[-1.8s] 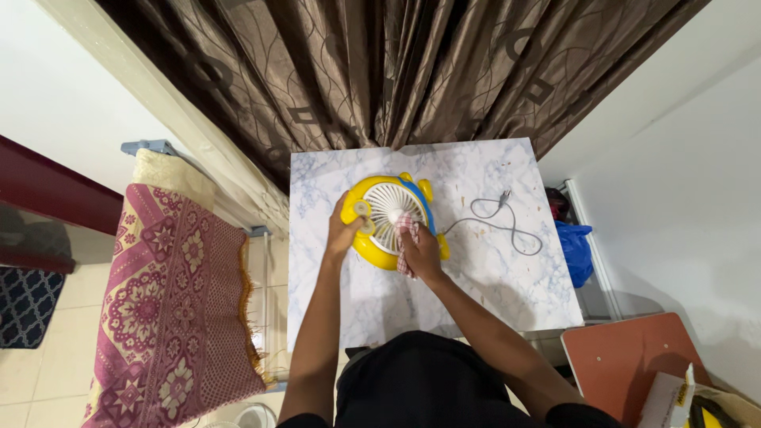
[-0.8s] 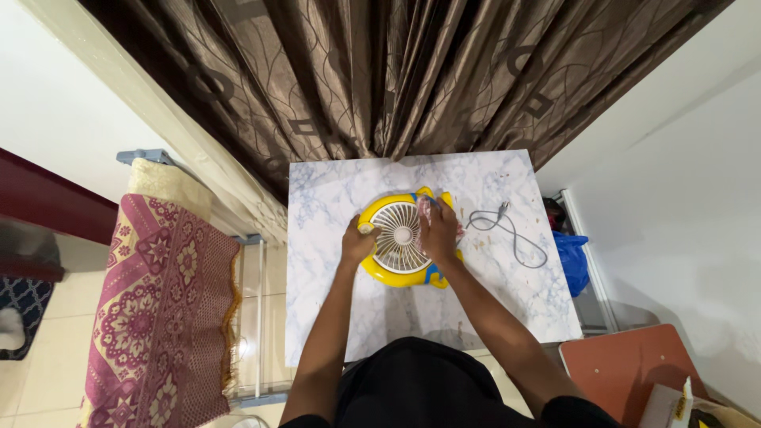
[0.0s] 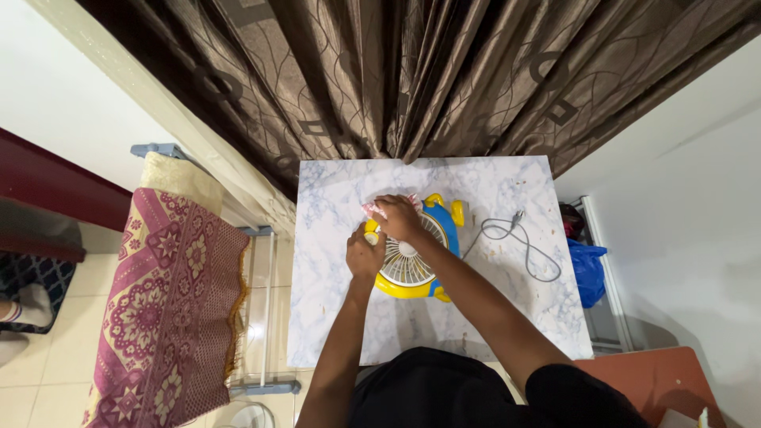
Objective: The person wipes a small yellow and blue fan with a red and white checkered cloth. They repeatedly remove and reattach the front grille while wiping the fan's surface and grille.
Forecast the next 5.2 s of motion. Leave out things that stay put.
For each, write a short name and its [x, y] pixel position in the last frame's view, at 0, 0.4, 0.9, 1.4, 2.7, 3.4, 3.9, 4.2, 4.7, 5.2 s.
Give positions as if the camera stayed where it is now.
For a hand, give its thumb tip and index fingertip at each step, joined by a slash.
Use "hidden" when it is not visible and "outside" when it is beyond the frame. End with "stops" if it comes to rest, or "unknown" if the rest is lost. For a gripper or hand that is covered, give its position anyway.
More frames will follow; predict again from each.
small yellow and blue fan: [409, 248] [410, 250] [410, 247] [410, 249] [411, 249] [412, 249] [411, 245] [415, 240] [408, 242] [417, 228]
red and white checkered cloth: [380, 208] [429, 210] [437, 257] [421, 209] [442, 241] [412, 277] [411, 263] [438, 262] [452, 209] [449, 229]
left hand: [384, 233]/[364, 222] [388, 229]/[364, 224] [388, 227]/[364, 223] [387, 228]/[365, 223] [387, 228]/[365, 224] [386, 228]/[365, 224] [384, 228]/[363, 223] [397, 212]/[379, 196] [440, 234]/[437, 204] [422, 227]/[408, 203]
right hand: [372, 215]/[376, 205] [425, 211]/[429, 199] [426, 269]/[439, 249] [421, 212]/[426, 196] [438, 248]/[449, 230] [409, 292]/[412, 268] [406, 272]/[412, 253] [438, 264]/[442, 248] [456, 206]/[452, 201] [457, 215]/[444, 221]

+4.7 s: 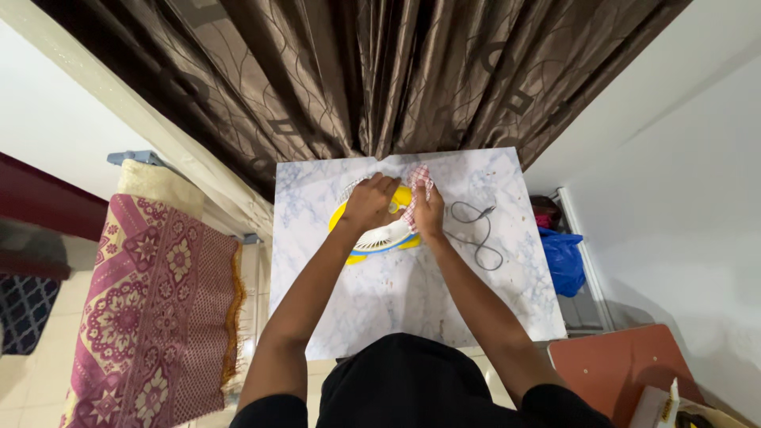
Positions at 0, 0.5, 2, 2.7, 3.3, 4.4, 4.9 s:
small yellow and blue fan: [376, 220] [379, 203] [370, 207] stops
red and white checkered cloth: [419, 188] [419, 210] [412, 231] [402, 186] [369, 180] stops
left hand: [404, 209]/[400, 180] [384, 201]/[370, 179] [354, 190]/[348, 190] [349, 193]/[346, 194] [321, 183]/[338, 195] stops
right hand: [421, 184]/[418, 180] [427, 196]/[415, 202] [428, 199]/[412, 217] [399, 183]/[397, 187] [350, 183]/[365, 189] [365, 177]/[373, 182] [358, 176]/[366, 185]

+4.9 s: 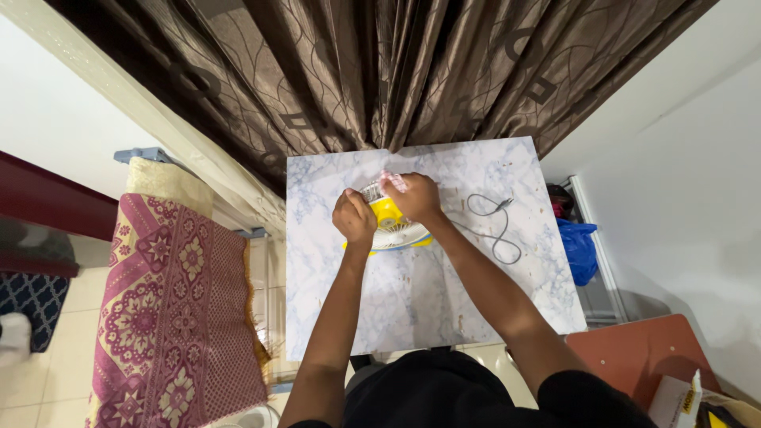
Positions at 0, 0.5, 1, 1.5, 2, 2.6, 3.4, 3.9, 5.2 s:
red and white checkered cloth: [396, 182] [434, 236] [430, 191] [388, 185] [445, 198] [429, 198] [427, 225] [437, 189] [412, 210]
left hand: [350, 190]/[362, 202] [351, 189]/[362, 202] [351, 189]/[362, 203] [350, 190]/[361, 203] [352, 189]/[363, 201] [377, 182]/[368, 197] [408, 202]/[363, 183] [403, 195]/[390, 158] [386, 183]/[377, 173]
right hand: [384, 182]/[391, 190] [450, 203]/[434, 221] [431, 183]/[422, 185] [377, 187]/[390, 194] [446, 193]/[435, 197] [423, 191]/[423, 192] [425, 215]/[422, 215] [444, 181]/[450, 168] [414, 218]/[417, 198]

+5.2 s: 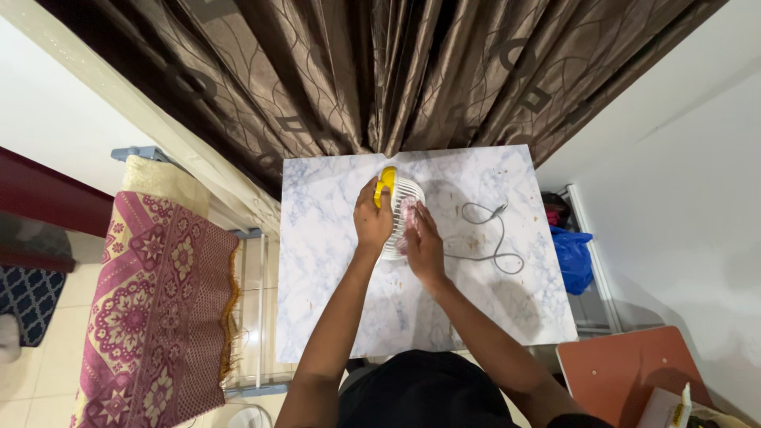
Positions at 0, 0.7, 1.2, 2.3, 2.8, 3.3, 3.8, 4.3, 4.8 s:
small yellow and blue fan: [394, 214] [394, 214] [394, 215] [389, 227] [375, 227] [367, 237] [366, 232] stops
red and white checkered cloth: [409, 218] [406, 167] [403, 221] [414, 223] [398, 222] [403, 230] [388, 226] [374, 204] [368, 204]
left hand: [384, 190]/[376, 179] [381, 190]/[373, 177] [379, 190]/[373, 179] [381, 196]/[358, 187] [349, 204]/[328, 193] [328, 237]/[325, 228] [364, 213]/[347, 203] [361, 217]/[349, 204] [356, 218]/[345, 206]
right hand: [412, 226]/[415, 206] [408, 166]/[409, 169] [404, 234]/[408, 212] [415, 233]/[427, 212] [401, 235]/[407, 211] [405, 238]/[409, 220] [388, 237]/[392, 216] [378, 211]/[378, 195] [371, 214]/[367, 198]

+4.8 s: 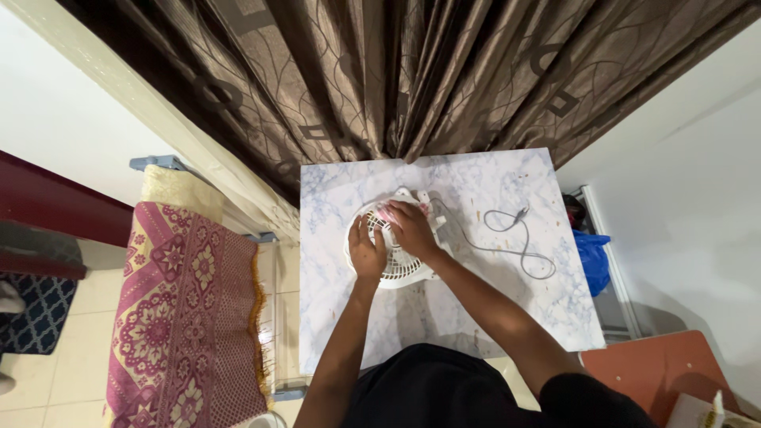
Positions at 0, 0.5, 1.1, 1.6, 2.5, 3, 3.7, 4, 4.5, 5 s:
red and white checkered cloth: [390, 214] [434, 244] [416, 255] [391, 201] [408, 229] [445, 218] [473, 227] [496, 247] [498, 236] [520, 201]
left hand: [378, 228]/[366, 215] [383, 223]/[369, 211] [383, 224]/[370, 214] [384, 227]/[370, 216] [389, 220]/[376, 210] [441, 218]/[437, 205] [469, 220]/[462, 200] [505, 242]/[499, 189] [511, 217]/[508, 214] [495, 223]/[501, 207]
right hand: [393, 223]/[388, 208] [432, 245]/[437, 235] [412, 269]/[414, 250] [391, 204]/[396, 194] [410, 237]/[412, 222] [460, 214]/[454, 207] [487, 228]/[486, 226] [508, 240]/[508, 229] [514, 245]/[512, 239] [538, 230]/[546, 221]

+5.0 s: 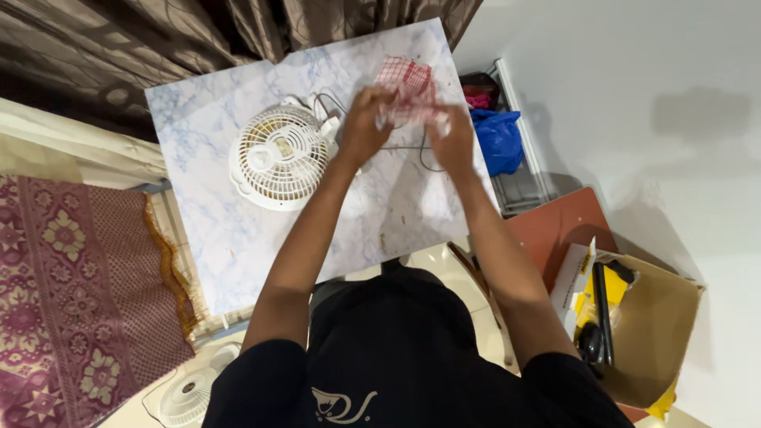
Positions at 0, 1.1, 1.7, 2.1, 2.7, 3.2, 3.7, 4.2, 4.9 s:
red and white checkered cloth: [407, 92] [422, 139] [419, 126] [417, 132] [422, 121] [380, 126] [334, 121] [319, 128] [311, 117]
left hand: [387, 122]/[389, 102] [398, 136]/[387, 125] [419, 158]/[425, 138] [412, 158]/[415, 135] [415, 123]/[409, 118] [361, 119]/[366, 121] [319, 125]/[314, 133] [304, 135]/[298, 131] [287, 118]/[285, 110]
right hand: [431, 121]/[436, 109] [443, 140]/[446, 131] [430, 152]/[430, 128] [427, 158]/[426, 132] [435, 107]/[433, 104] [395, 122]/[384, 113] [352, 120]/[350, 105] [339, 125]/[333, 109] [325, 119]/[318, 113]

